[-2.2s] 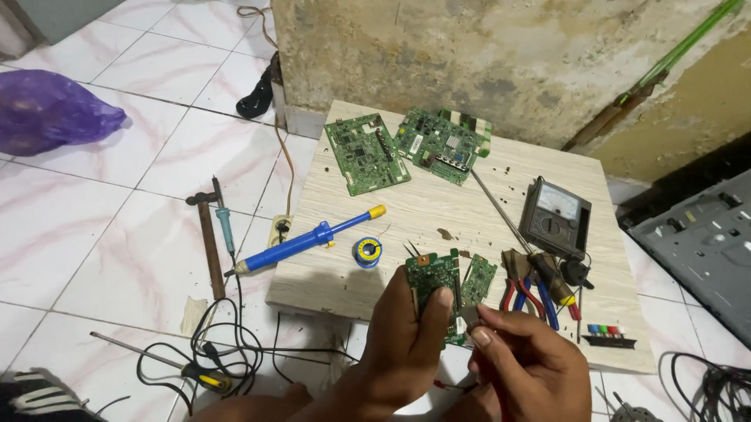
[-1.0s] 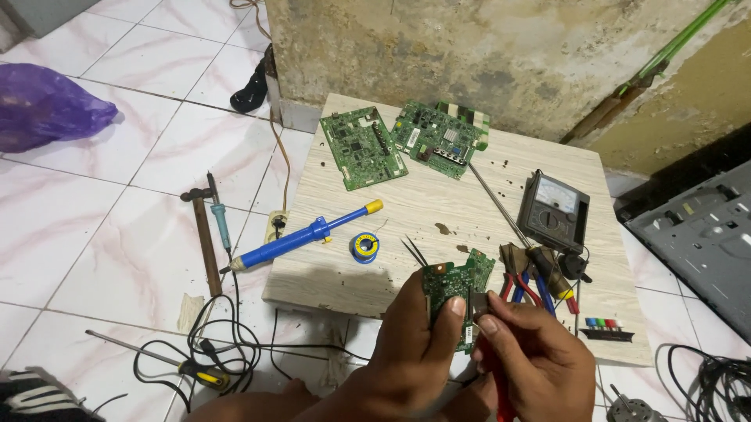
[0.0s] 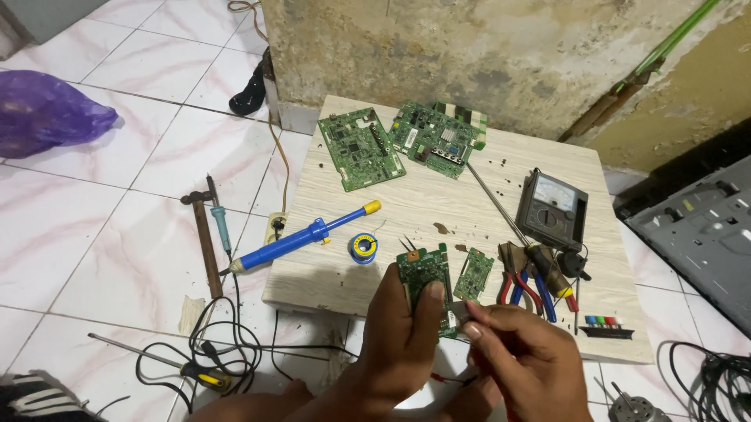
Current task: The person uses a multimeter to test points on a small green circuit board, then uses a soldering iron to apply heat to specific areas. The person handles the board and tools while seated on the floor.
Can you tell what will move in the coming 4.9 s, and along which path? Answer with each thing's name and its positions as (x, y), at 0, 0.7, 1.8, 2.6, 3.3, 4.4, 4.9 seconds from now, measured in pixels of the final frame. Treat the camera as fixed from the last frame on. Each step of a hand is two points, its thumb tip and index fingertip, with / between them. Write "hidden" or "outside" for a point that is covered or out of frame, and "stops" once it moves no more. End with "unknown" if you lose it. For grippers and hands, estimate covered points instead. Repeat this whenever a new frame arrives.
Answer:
small dark green circuit board with an orange patch: (427, 290) (437, 295) (432, 294) (427, 288) (442, 299) (421, 283) (444, 301)
red-handled utility knife: (487, 362) (498, 357) (491, 362) (489, 362) (498, 355) (510, 360) (494, 353)
left hand: (435, 292)/(439, 286) (444, 300)/(450, 292) (440, 296)/(445, 286) (435, 291)/(441, 280) (450, 300)/(457, 291) (427, 281)/(433, 274) (453, 304)/(459, 287)
right hand: (471, 335)/(465, 314) (490, 327)/(490, 297) (474, 334)/(472, 315) (473, 336)/(471, 312) (491, 327)/(492, 302) (494, 335)/(491, 309) (486, 326)/(489, 295)

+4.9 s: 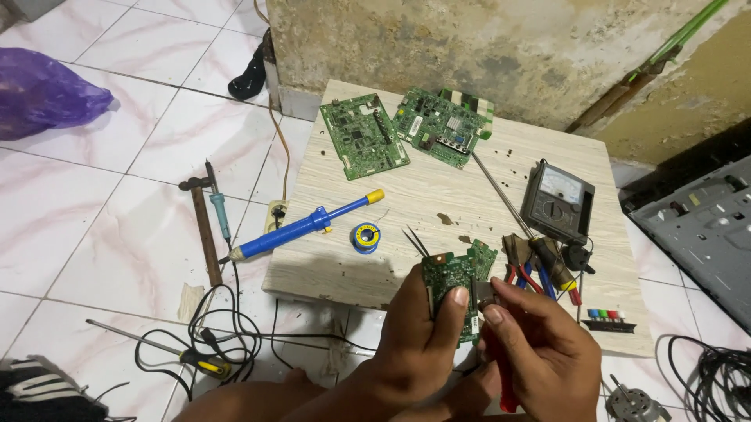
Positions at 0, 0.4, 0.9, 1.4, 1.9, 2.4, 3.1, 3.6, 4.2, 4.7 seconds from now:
small dark green circuit board with an orange patch: (451, 295) (444, 293) (430, 280) (444, 286) (451, 295) (438, 288) (447, 293) (450, 298) (435, 283) (445, 279)
red-handled utility knife: (499, 348) (490, 349) (489, 355) (506, 349) (501, 347) (495, 355) (503, 348) (498, 349) (495, 359) (514, 364)
left hand: (460, 298)/(467, 281) (451, 295)/(459, 282) (439, 281)/(441, 275) (451, 287)/(455, 280) (461, 298)/(468, 274) (448, 289)/(452, 281) (456, 294)/(462, 280) (459, 300)/(467, 278) (442, 284)/(445, 275) (447, 278)/(448, 268)
right hand: (491, 321)/(495, 289) (479, 324)/(479, 298) (473, 327)/(470, 303) (497, 320)/(498, 291) (493, 318)/(495, 289) (478, 327)/(476, 305) (499, 319)/(500, 292) (488, 322)/(487, 298) (477, 334)/(471, 310) (477, 332)/(481, 302)

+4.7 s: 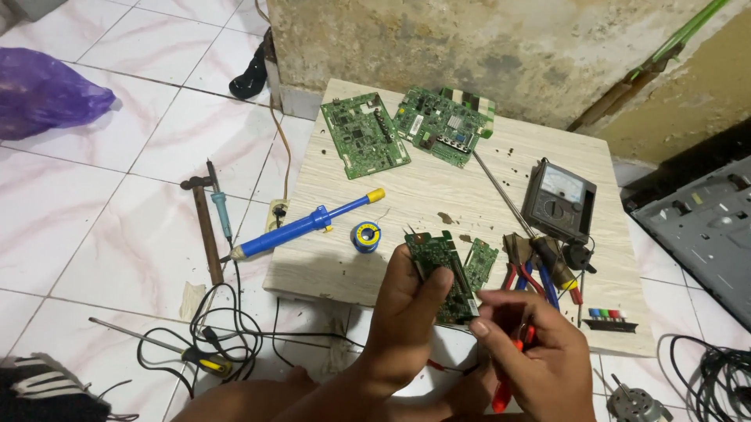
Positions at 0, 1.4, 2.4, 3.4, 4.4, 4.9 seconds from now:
small dark green circuit board with an orange patch: (442, 277) (443, 291) (457, 288) (487, 319) (478, 305) (476, 302)
red-handled utility knife: (513, 361) (512, 381) (522, 362) (526, 379) (515, 351) (514, 352)
left hand: (444, 275)/(446, 266) (463, 317)/(457, 261) (466, 307)/(467, 274) (490, 348)/(505, 305) (477, 328)/(492, 290) (476, 327)/(491, 288)
right hand: (476, 330)/(480, 300) (472, 357)/(482, 341) (503, 325)/(502, 306) (523, 329)/(513, 317) (523, 318)/(527, 297) (518, 320)/(527, 289)

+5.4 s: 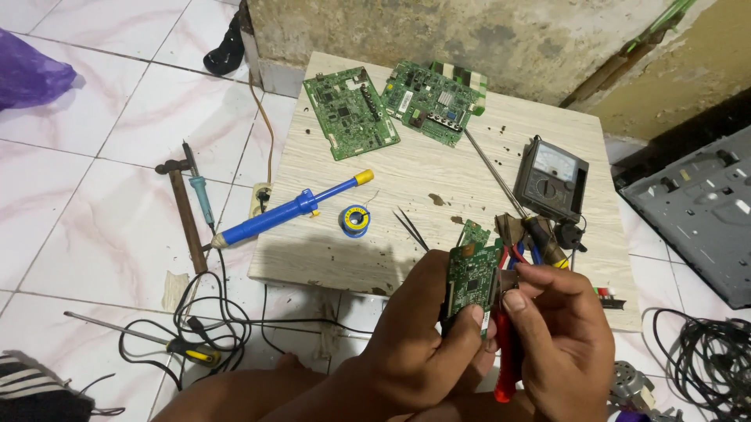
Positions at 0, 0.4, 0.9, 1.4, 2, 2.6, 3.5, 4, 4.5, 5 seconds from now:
small dark green circuit board with an orange patch: (472, 291) (474, 292) (477, 292) (479, 293) (466, 284) (447, 285) (430, 264) (445, 276) (455, 280) (456, 281)
red-handled utility knife: (508, 336) (510, 337) (511, 337) (510, 338) (499, 339) (491, 349) (519, 348) (508, 339) (508, 335) (508, 333)
left hand: (472, 319)/(486, 266) (475, 321)/(489, 271) (479, 323)/(493, 271) (476, 322)/(497, 278) (477, 310)/(486, 269) (456, 297)/(453, 255) (440, 270)/(444, 269) (452, 280)/(465, 266) (464, 288)/(476, 276) (465, 291)/(476, 275)
right hand: (513, 304)/(522, 274) (514, 303)/(522, 275) (516, 304)/(524, 275) (512, 305)/(519, 279) (500, 308)/(507, 283) (483, 313)/(479, 296) (510, 319)/(511, 291) (501, 309)/(501, 282) (504, 307)/(509, 277) (506, 303)/(511, 275)

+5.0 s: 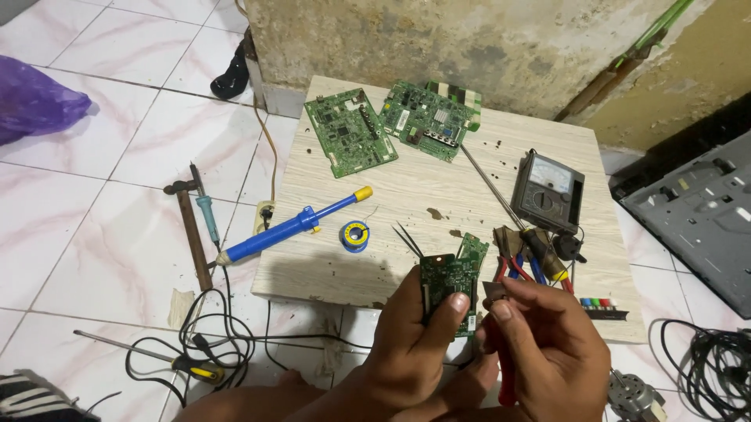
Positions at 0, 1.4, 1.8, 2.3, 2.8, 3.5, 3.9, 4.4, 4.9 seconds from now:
small dark green circuit board with an orange patch: (449, 294) (422, 291) (413, 285) (430, 289) (440, 298) (433, 295) (426, 293) (411, 275) (439, 294)
red-handled utility knife: (503, 345) (481, 355) (475, 358) (489, 344) (487, 343) (477, 347) (474, 351) (475, 354) (488, 344)
left hand: (458, 303)/(469, 288) (434, 298)/(438, 278) (427, 291)/(429, 269) (441, 295)/(447, 272) (450, 306)/(460, 275) (445, 300)/(452, 277) (442, 301)/(444, 280) (424, 278)/(427, 274) (446, 299)/(458, 277)
right hand: (500, 315)/(505, 287) (467, 323)/(460, 309) (458, 327)/(450, 309) (485, 312)/(488, 283) (483, 311)/(484, 283) (467, 314)/(465, 290) (462, 316)/(454, 295) (457, 323)/(452, 298) (485, 311)/(485, 283)

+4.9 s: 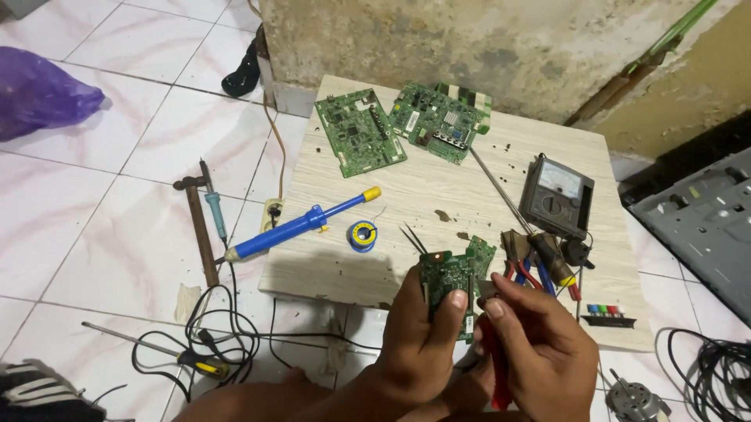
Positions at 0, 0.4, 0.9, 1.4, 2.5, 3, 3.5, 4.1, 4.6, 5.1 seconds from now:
small dark green circuit board with an orange patch: (448, 294) (450, 297) (442, 296) (438, 295) (447, 298) (426, 281) (440, 283) (448, 294) stops
red-handled utility knife: (495, 346) (492, 346) (486, 350) (485, 350) (495, 348) (479, 361) (495, 347) (493, 350) (492, 352) (495, 345)
left hand: (455, 300)/(468, 277) (460, 302)/(471, 275) (452, 299)/(461, 277) (449, 299)/(458, 288) (456, 303)/(464, 284) (436, 286)/(441, 271) (448, 286)/(455, 278) (458, 300)/(471, 278) (455, 299)/(463, 267) (461, 297)/(465, 281)
right hand: (492, 312)/(494, 285) (489, 313)/(491, 286) (475, 317)/(473, 296) (473, 317)/(469, 291) (490, 316)/(491, 287) (465, 333)/(458, 309) (493, 316)/(497, 289) (487, 317)/(491, 292) (482, 322)/(488, 302) (493, 315)/(506, 275)

